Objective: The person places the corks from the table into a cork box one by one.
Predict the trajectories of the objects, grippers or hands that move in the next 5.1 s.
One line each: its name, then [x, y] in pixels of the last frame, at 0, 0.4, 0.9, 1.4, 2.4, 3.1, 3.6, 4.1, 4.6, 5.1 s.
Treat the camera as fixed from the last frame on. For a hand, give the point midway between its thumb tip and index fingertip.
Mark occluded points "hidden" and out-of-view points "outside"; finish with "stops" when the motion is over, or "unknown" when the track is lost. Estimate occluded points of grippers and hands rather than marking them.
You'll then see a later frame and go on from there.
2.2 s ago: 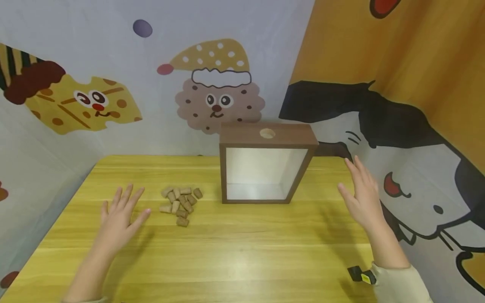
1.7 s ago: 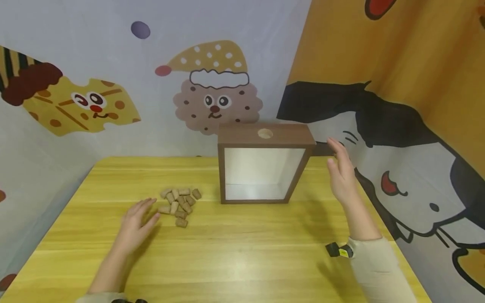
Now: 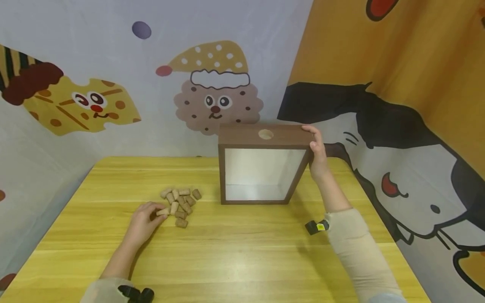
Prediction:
light tan cork: [163, 211] [161, 212] [176, 205] [208, 195] [250, 141] [267, 120] [268, 127] [277, 197] stops
left hand: [166, 214] [165, 213] [179, 207] [209, 197] [251, 141] [269, 120] [270, 127] [271, 130] [261, 134] [227, 161]

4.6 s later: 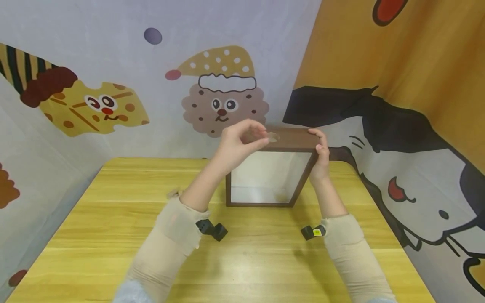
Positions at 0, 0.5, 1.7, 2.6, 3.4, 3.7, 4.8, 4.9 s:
brown cork: [188, 224] [188, 224] [188, 224] [189, 225] [196, 211] [205, 195] [249, 133] [254, 130]
left hand: [268, 136] [234, 163] [186, 222] [186, 227] [196, 213] [201, 196] [250, 130] [257, 128]

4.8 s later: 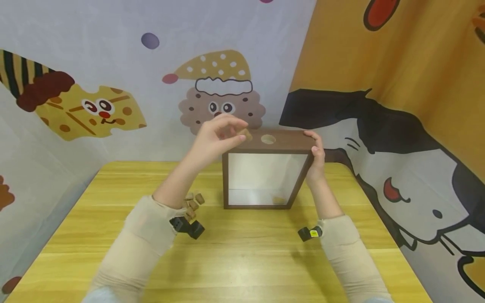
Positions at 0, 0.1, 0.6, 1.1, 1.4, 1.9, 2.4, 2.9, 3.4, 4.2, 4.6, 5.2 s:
brown cork: [245, 135] [250, 132] [268, 129] [270, 135] [269, 138] [259, 192] stops
left hand: [247, 132] [253, 130] [273, 126] [276, 134] [276, 135] [268, 137] [230, 152] [191, 179] [170, 191] [172, 196] [171, 196] [169, 189]

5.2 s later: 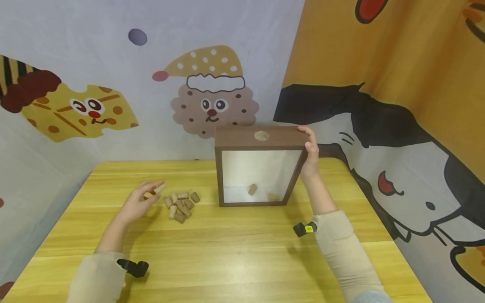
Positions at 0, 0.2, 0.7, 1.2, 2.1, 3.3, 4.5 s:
light tan cork: [159, 189] [167, 185] [186, 176] [210, 169] [254, 139] [261, 129] [243, 190]
left hand: [163, 188] [169, 185] [190, 176] [212, 168] [257, 139] [265, 128] [225, 164]

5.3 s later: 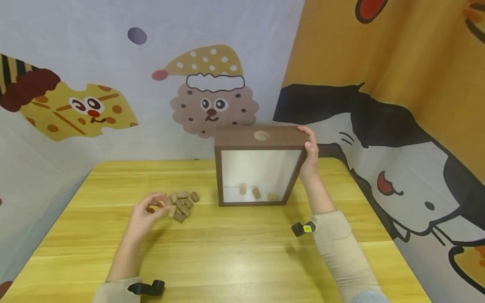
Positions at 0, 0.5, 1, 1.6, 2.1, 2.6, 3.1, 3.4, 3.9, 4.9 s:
light tan cork: [172, 212] [172, 212] [172, 211] [171, 207] [181, 197] [199, 171] [226, 141] [244, 128] [259, 126] [243, 190]
left hand: [168, 202] [171, 212] [174, 213] [171, 209] [181, 197] [198, 174] [227, 144] [244, 131] [260, 127] [253, 135]

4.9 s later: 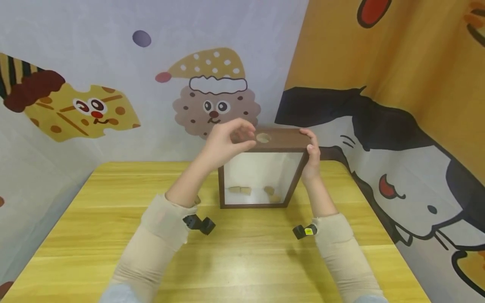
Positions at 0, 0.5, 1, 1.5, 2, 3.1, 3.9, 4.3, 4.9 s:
brown cork: [180, 219] [180, 219] [180, 219] [180, 219] [180, 218] [200, 213] [244, 168] [257, 136] [264, 130]
left hand: [256, 137] [213, 162] [186, 198] [180, 215] [181, 220] [204, 214] [247, 169] [260, 138] [267, 129]

